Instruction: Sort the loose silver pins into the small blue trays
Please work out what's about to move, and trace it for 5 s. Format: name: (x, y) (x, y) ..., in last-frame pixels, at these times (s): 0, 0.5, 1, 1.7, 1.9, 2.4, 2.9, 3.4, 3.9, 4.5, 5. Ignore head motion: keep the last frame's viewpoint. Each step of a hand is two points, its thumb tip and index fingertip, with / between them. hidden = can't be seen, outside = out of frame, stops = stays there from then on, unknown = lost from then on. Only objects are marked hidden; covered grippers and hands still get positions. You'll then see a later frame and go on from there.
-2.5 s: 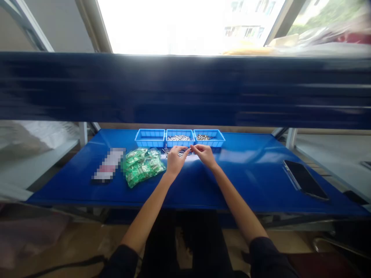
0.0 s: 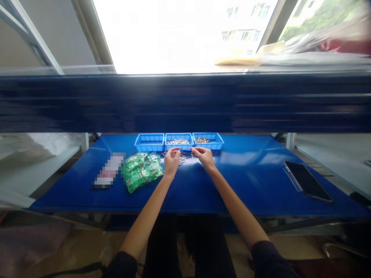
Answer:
left hand: (179, 151)/(180, 149) (181, 151)/(181, 150) (179, 149)/(186, 151) (174, 148)/(179, 149) (165, 147)/(170, 149) (165, 148)/(169, 150) (167, 148)/(172, 150) (169, 148)/(172, 149) (178, 148)/(178, 147) (179, 149)/(178, 149) (181, 150)/(180, 150)
right hand: (191, 148)/(191, 150) (187, 147)/(185, 140) (131, 173)/(127, 166) (138, 156)/(134, 153) (165, 141)/(160, 141) (177, 160)/(179, 157) (179, 157)/(179, 156) (181, 151)/(180, 150) (178, 151)/(176, 146) (181, 146)/(177, 146) (181, 146)/(179, 146)

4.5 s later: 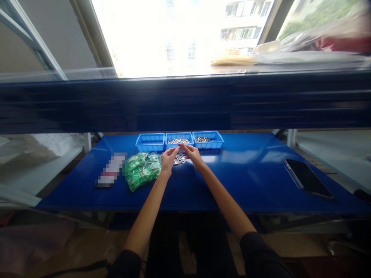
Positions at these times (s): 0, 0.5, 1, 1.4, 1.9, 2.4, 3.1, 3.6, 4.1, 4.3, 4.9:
right hand: (182, 145)/(178, 145) (182, 146)/(179, 146) (177, 152)/(175, 151) (183, 145)/(180, 146) (187, 144)/(185, 142) (185, 152)/(185, 150) (185, 155)/(184, 153) (185, 154)/(185, 154) (180, 150)/(179, 150) (178, 152)/(177, 152) (179, 149)/(178, 150)

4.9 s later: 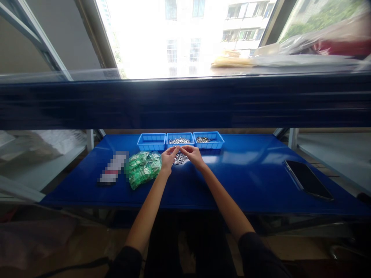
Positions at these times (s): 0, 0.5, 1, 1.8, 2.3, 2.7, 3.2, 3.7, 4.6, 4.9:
left hand: (180, 147)/(179, 148) (178, 146)/(177, 146) (183, 151)/(181, 149) (180, 153)/(181, 152) (184, 157)/(185, 156) (187, 160)/(190, 158) (174, 151)/(176, 151) (180, 150)/(178, 145) (177, 150)/(177, 149) (178, 150)/(178, 149)
right hand: (180, 149)/(179, 149) (178, 152)/(177, 153) (187, 144)/(185, 145) (185, 150)/(184, 148) (189, 153)/(190, 153) (188, 154)/(189, 154) (189, 154)/(189, 155) (180, 151)/(179, 151) (178, 153)/(176, 152) (180, 149)/(180, 149)

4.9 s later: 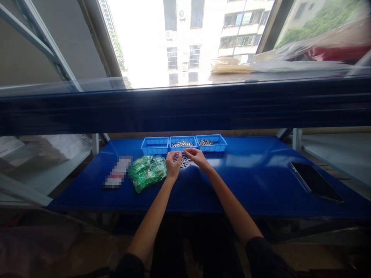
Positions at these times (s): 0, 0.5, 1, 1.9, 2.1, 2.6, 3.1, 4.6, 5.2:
small silver pin: hidden hidden hidden hidden hidden hidden hidden (187, 151) (179, 152)
right hand: (184, 152)/(183, 152) (182, 155)/(181, 156) (185, 149)/(184, 151) (189, 148)/(188, 144) (188, 153)/(188, 151) (190, 158)/(189, 157) (188, 157)/(185, 156) (188, 149)/(187, 144) (180, 155)/(178, 150)

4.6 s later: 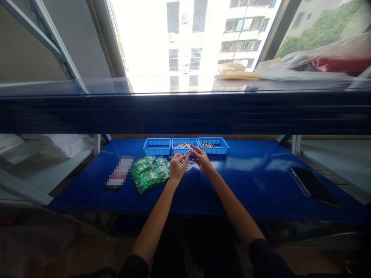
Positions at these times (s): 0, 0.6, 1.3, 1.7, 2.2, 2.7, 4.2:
small silver pin: (189, 153) (181, 154) (187, 153) (186, 153) (184, 153) (187, 151) hidden
left hand: (189, 156)/(189, 156) (181, 152)/(179, 153) (187, 156)/(185, 156) (186, 155)/(183, 154) (181, 152)/(179, 153) (185, 154)/(182, 153) (179, 154)/(177, 151)
right hand: (190, 151)/(189, 146) (183, 156)/(181, 152) (187, 151)/(184, 151) (188, 151)/(186, 150) (184, 154)/(182, 156) (187, 151)/(185, 153) (193, 148)/(191, 146)

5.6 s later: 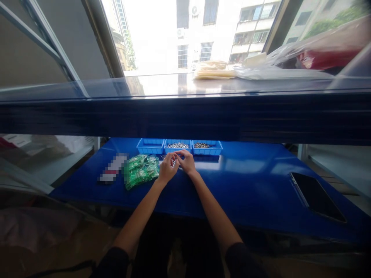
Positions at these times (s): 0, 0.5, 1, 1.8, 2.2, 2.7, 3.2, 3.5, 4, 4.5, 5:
small silver pin: (176, 154) (181, 149) (177, 152) (171, 154) (174, 153) (172, 155) (175, 152) (171, 155) (173, 152) (178, 154) (184, 149)
left hand: (177, 160)/(177, 156) (178, 159)/(177, 166) (177, 156)/(176, 152) (169, 153)/(172, 153) (172, 155)/(173, 157) (180, 159)/(181, 159) (173, 153)/(173, 153) (170, 152)/(170, 152) (172, 152)/(172, 151) (176, 155)/(175, 155) (169, 152)/(169, 151)
right hand: (175, 154)/(174, 154) (182, 147)/(181, 147) (178, 150)/(176, 150) (171, 155)/(168, 156) (175, 151)/(173, 151) (173, 157)/(171, 156) (175, 152)/(175, 152) (170, 158)/(169, 157) (174, 154)/(174, 154) (177, 154)/(177, 155) (183, 149)/(183, 150)

